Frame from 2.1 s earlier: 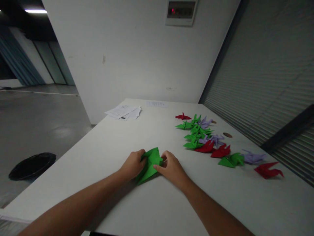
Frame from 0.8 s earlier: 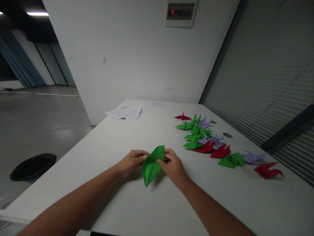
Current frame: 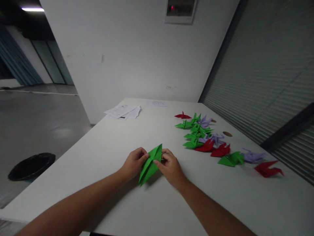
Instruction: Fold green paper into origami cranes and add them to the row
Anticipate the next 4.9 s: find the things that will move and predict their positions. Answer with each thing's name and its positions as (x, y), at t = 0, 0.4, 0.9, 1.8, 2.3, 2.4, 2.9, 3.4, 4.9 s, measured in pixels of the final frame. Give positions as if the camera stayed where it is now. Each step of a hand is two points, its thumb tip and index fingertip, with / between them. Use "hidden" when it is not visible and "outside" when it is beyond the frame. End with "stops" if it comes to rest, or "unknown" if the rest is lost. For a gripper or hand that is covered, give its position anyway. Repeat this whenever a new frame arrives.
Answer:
partly folded green origami paper: (151, 164) (152, 165) (153, 163) (157, 178) (158, 178) (158, 179) (159, 173) (166, 165) (152, 165)
left hand: (150, 154)/(147, 158) (153, 158)/(148, 158) (152, 158)/(145, 155) (156, 173)/(152, 159) (157, 179)/(156, 164) (158, 180)/(156, 165) (158, 185)/(156, 167) (159, 188)/(157, 171) (155, 162)/(147, 152)
right hand: (155, 160)/(156, 161) (156, 159)/(159, 162) (156, 158)/(163, 148) (154, 159)/(156, 162) (158, 154)/(158, 157) (158, 154)/(158, 157) (163, 150)/(162, 153) (172, 144)/(171, 147) (155, 159)/(154, 158)

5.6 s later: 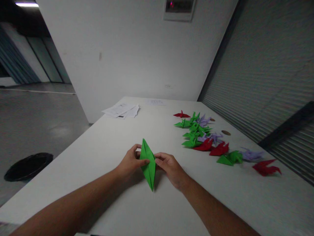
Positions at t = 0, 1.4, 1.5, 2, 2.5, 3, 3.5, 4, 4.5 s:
partly folded green origami paper: (148, 164) (155, 160) (155, 160) (152, 164) (152, 162) (153, 163) (154, 162) (157, 161) (150, 159)
left hand: (151, 161)/(144, 150) (147, 157)/(146, 154) (147, 156)/(146, 153) (152, 161)/(145, 153) (153, 161)/(143, 154) (153, 166)/(152, 158) (152, 165)/(153, 154) (154, 163)/(158, 156) (151, 157)/(153, 154)
right hand: (155, 160)/(150, 159) (155, 157)/(154, 158) (155, 157)/(154, 158) (152, 160)/(154, 163) (153, 159)/(155, 163) (153, 159)/(155, 163) (153, 160)/(157, 164) (155, 163)/(159, 166) (154, 165)/(151, 164)

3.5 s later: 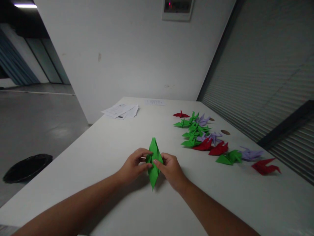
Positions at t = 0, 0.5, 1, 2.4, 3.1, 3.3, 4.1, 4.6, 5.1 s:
partly folded green origami paper: (154, 163) (157, 161) (150, 159) (153, 174) (153, 177) stops
left hand: (152, 165)/(153, 155) (153, 163)/(158, 156) (150, 157)/(153, 154) (149, 172)/(154, 166) (147, 193)/(156, 179) (145, 197)/(157, 180) (143, 203)/(156, 188) (143, 201)/(155, 188) (141, 173)/(149, 173)
right hand: (153, 160)/(157, 164) (155, 163)/(159, 166) (153, 165)/(151, 164) (157, 170)/(157, 163) (161, 171)/(159, 167) (162, 173)/(159, 168) (156, 175)/(156, 169) (155, 180)/(155, 180) (154, 182)/(151, 178)

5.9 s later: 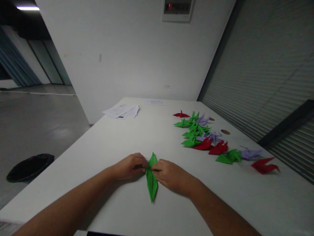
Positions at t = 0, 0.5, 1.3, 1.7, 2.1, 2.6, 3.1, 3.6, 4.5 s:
partly folded green origami paper: (152, 177) (152, 178) (153, 178) (153, 181) (154, 180) (154, 170) (155, 171) (154, 162) (151, 162)
left hand: (146, 170)/(149, 169) (147, 171)/(151, 172) (144, 189)/(151, 182) (140, 193)/(149, 183) (141, 192)/(150, 182) (145, 181)/(153, 173) (148, 179)/(156, 170) (151, 160)/(151, 157) (152, 160)/(145, 155)
right hand: (155, 179)/(152, 178) (155, 178)/(155, 180) (160, 185)/(154, 181) (165, 186)/(154, 182) (162, 185)/(154, 182) (156, 167)/(157, 155) (157, 165)/(155, 162) (154, 157)/(159, 153) (152, 159)/(157, 160)

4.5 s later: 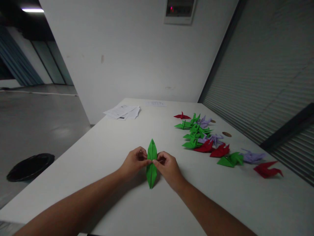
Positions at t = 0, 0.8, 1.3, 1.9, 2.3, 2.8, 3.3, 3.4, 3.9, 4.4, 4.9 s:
left hand: (153, 162)/(146, 157) (154, 164)/(150, 164) (154, 163)/(151, 161) (152, 160)/(149, 159) (152, 160)/(150, 159) (153, 162)/(148, 156) (151, 159)/(146, 155) (151, 160)/(147, 155) (154, 165)/(149, 160) stops
right hand: (153, 160)/(157, 162) (149, 163)/(154, 168) (154, 162)/(150, 163) (152, 161)/(155, 159) (153, 159)/(153, 161) (153, 160)/(159, 154) (157, 156)/(156, 158) (155, 157)/(156, 159) (152, 161)/(158, 158) (151, 161)/(154, 166) (150, 163)/(155, 167)

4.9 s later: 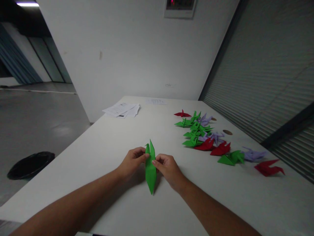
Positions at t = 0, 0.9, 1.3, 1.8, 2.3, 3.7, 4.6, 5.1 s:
left hand: (151, 155)/(149, 156) (145, 149)/(141, 148) (145, 151)/(141, 151) (148, 155)/(142, 153) (146, 151)/(143, 151) (152, 161)/(144, 161) (151, 162)/(150, 161) (152, 162)/(150, 162)
right hand: (150, 161)/(155, 166) (148, 167)/(153, 170) (149, 166)/(153, 170) (151, 167)/(152, 171) (150, 167)/(152, 171) (153, 160)/(156, 164) stops

